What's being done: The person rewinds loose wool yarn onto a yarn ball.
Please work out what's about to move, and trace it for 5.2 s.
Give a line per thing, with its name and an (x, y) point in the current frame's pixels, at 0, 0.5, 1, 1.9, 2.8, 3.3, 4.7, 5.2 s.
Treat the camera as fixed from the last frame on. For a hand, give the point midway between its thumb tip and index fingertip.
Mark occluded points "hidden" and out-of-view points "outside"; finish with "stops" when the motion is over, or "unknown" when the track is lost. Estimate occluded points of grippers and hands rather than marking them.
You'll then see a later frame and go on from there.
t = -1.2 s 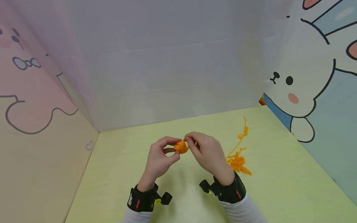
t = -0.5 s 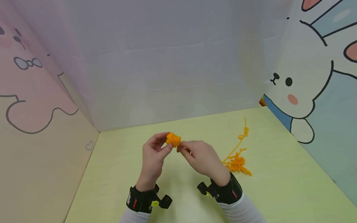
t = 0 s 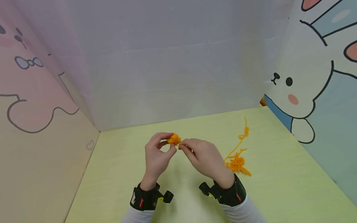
orange yarn ball: (174, 139) (185, 151) (178, 139) (167, 135) (181, 146) (172, 134) (184, 152) (173, 142)
left hand: (174, 140) (183, 148) (177, 138) (165, 133) (180, 143) (169, 134) (182, 151) (170, 141)
right hand: (180, 149) (185, 141) (181, 148) (174, 156) (185, 142) (180, 154) (185, 145) (178, 156)

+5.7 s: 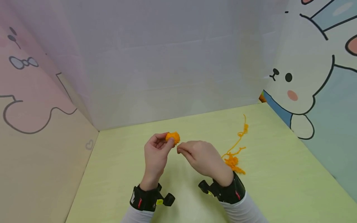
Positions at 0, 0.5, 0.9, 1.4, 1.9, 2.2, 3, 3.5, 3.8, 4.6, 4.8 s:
orange yarn ball: (173, 138) (177, 140) (180, 144) (181, 147) (170, 135) (168, 133) (179, 139) (185, 146) (185, 146) (174, 134) (175, 135)
loose orange yarn: (233, 161) (230, 160) (231, 158) (232, 158) (231, 161) (229, 161) (233, 153) stops
left hand: (171, 137) (177, 140) (179, 143) (180, 145) (167, 135) (165, 134) (178, 139) (183, 146) (183, 146) (171, 135) (173, 135)
right hand: (178, 152) (181, 145) (184, 141) (185, 140) (177, 152) (177, 154) (183, 144) (186, 139) (186, 140) (179, 153) (181, 152)

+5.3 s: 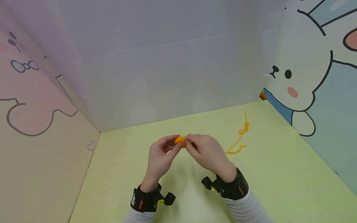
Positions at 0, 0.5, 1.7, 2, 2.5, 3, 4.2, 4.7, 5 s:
orange yarn ball: (181, 142) (184, 147) (172, 137) (171, 137) (176, 139) (179, 145) (173, 141) (173, 140) (177, 145)
left hand: (180, 141) (182, 146) (168, 138) (168, 138) (174, 141) (178, 145) (170, 141) (171, 141) (176, 146)
right hand: (185, 145) (186, 140) (177, 154) (177, 154) (180, 147) (180, 145) (178, 155) (179, 152) (181, 145)

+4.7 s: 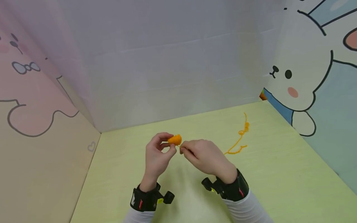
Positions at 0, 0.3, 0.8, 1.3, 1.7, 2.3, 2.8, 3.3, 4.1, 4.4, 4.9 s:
orange yarn ball: (175, 140) (179, 145) (184, 151) (178, 145) (171, 136) (174, 139) (184, 151) (187, 148) (171, 132) (172, 132) (179, 143)
left hand: (173, 141) (178, 146) (181, 152) (174, 146) (168, 138) (173, 141) (181, 152) (185, 149) (168, 134) (170, 134) (178, 143)
right hand: (181, 152) (183, 145) (183, 143) (182, 152) (176, 154) (183, 150) (186, 142) (186, 138) (179, 151) (179, 153) (184, 142)

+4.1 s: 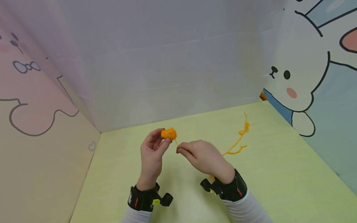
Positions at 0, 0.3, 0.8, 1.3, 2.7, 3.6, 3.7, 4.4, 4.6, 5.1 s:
orange yarn ball: (169, 134) (170, 134) (177, 144) (180, 149) (172, 143) (172, 154) (171, 152) (168, 147) (163, 140) (167, 140)
loose orange yarn: (229, 153) (229, 153) (228, 153) (228, 152) (223, 153) stops
left hand: (167, 136) (168, 136) (176, 144) (177, 150) (171, 144) (171, 155) (170, 154) (168, 145) (162, 140) (165, 140)
right hand: (177, 153) (177, 154) (182, 144) (182, 143) (178, 150) (178, 148) (178, 148) (178, 150) (175, 158) (174, 165)

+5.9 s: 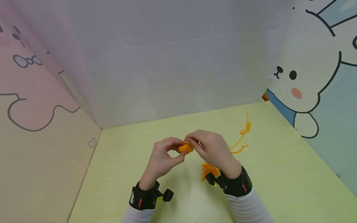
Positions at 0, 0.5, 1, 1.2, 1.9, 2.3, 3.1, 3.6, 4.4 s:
orange yarn ball: (186, 147) (183, 146) (175, 134) (175, 135) (185, 147) (186, 150) (184, 149) (178, 143) (181, 144)
left hand: (185, 149) (181, 148) (172, 135) (174, 137) (183, 150) (183, 153) (181, 153) (174, 146) (178, 148)
right hand: (186, 142) (186, 142) (180, 155) (180, 158) (189, 141) (187, 142) (187, 141) (182, 151) (188, 141)

